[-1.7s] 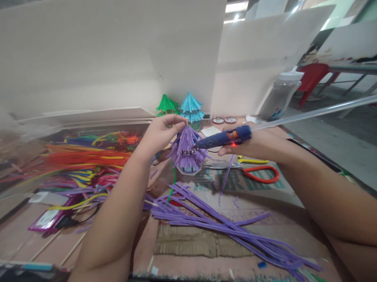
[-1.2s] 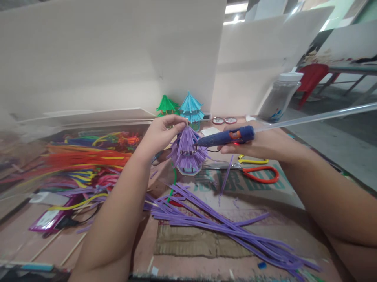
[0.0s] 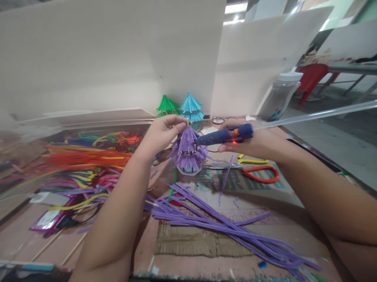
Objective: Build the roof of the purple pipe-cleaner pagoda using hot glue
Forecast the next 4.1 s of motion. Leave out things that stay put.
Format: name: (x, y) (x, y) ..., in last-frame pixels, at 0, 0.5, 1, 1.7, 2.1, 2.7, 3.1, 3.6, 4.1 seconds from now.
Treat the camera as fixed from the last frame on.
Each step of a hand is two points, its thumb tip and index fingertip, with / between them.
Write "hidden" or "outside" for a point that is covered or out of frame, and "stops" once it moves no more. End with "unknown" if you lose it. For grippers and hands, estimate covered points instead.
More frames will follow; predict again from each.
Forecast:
blue hot glue gun: (227, 136) (228, 131) (228, 128) (227, 127) (226, 128) (227, 127) (227, 127) (228, 129) (228, 133)
right hand: (215, 148)/(218, 137) (214, 143)/(216, 135) (213, 140)/(215, 132) (213, 139)/(216, 130) (214, 139)/(216, 129) (212, 139)/(216, 128) (212, 138)/(215, 128) (213, 140)/(215, 130) (214, 145)/(214, 133)

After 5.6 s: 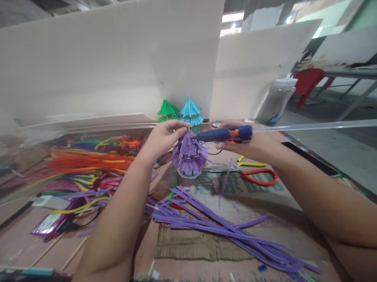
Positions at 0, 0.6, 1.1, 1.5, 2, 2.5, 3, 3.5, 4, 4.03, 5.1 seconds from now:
blue hot glue gun: (226, 135) (227, 130) (236, 114) (222, 123) (220, 127) stops
short purple pipe cleaner: (226, 178) (226, 178) (226, 178) (226, 178) (226, 178) (226, 184) (204, 141) (211, 146) (214, 157) (214, 157) (205, 160)
left hand: (189, 129)/(189, 129) (188, 129)/(189, 129) (187, 129)/(188, 128) (182, 123)/(183, 124) (179, 124)/(180, 124) (168, 114)/(171, 126) (189, 116)/(191, 118) (188, 115)/(188, 123) (185, 123)/(190, 121) stops
right hand: (213, 145)/(215, 136) (212, 142)/(215, 134) (228, 121)/(230, 121) (219, 128)/(220, 128) (228, 138)/(230, 137) (230, 175)/(228, 179) (208, 157)/(199, 158) (202, 145)/(204, 149) (203, 144)/(210, 156) (203, 143)/(210, 155) (197, 147)/(204, 156)

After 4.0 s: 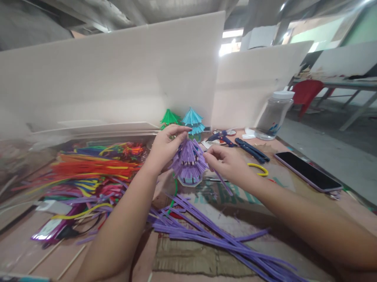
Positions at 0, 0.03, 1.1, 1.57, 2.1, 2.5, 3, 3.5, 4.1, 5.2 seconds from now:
short purple pipe cleaner: (213, 168) (213, 168) (205, 170) (205, 169) (194, 169) (193, 170) (193, 170) (192, 169) (194, 169) (195, 170)
left hand: (186, 132)/(191, 131) (187, 133)/(192, 131) (188, 134)/(190, 132) (190, 136)/(190, 133) (187, 137)/(188, 133) (187, 137)/(188, 132) (187, 137)/(188, 133) (186, 136)/(188, 132) (192, 143)/(190, 138) (190, 140)/(190, 140)
right hand: (204, 153)/(210, 165) (203, 152)/(210, 164) (198, 155)/(204, 165) (196, 155)/(202, 164) (189, 166)/(194, 176) (188, 168)/(191, 178) (190, 168)/(192, 177) (191, 167)/(195, 177) (202, 149)/(199, 150) (198, 155)/(188, 141)

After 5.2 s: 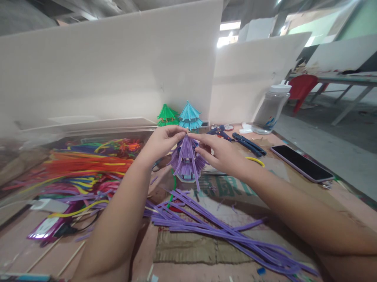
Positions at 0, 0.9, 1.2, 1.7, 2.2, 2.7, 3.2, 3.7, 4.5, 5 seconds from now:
short purple pipe cleaner: (194, 164) (195, 162) (195, 163) (202, 163) (199, 166) (197, 164) (197, 163) (195, 162) stops
left hand: (188, 134)/(188, 134) (193, 143)/(191, 136) (190, 137)/(192, 136) (190, 136)/(193, 135) (193, 143)/(193, 133) (193, 145)/(194, 134) (194, 145)/(195, 133) (192, 134)/(191, 137) (189, 133)/(190, 132) (186, 133)/(187, 136)
right hand: (196, 150)/(187, 136) (192, 156)/(206, 167) (193, 160)/(205, 169) (195, 160)/(197, 168) (190, 160)/(194, 168) (191, 156)/(198, 164) (193, 155)/(198, 164) (192, 154)/(199, 164) (190, 161)/(197, 168) (190, 162)/(195, 168)

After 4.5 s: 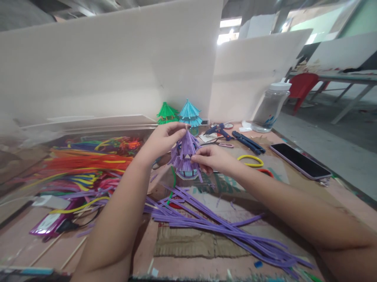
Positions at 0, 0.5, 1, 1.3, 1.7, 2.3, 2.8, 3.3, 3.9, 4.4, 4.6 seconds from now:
left hand: (188, 131)/(190, 130) (186, 131)/(186, 133) (186, 129)/(188, 132) (184, 126)/(187, 126) (183, 124)/(178, 129) (190, 128)/(191, 129) (191, 132)/(193, 130) stops
right hand: (189, 158)/(196, 165) (189, 159)/(195, 166) (189, 159)/(194, 165) (190, 156)/(196, 164) (206, 140)/(207, 145) (210, 139)/(207, 138) (203, 146)/(192, 133) (203, 147)/(193, 135) (202, 148)/(190, 134) (203, 146)/(192, 129) (204, 145)/(193, 131)

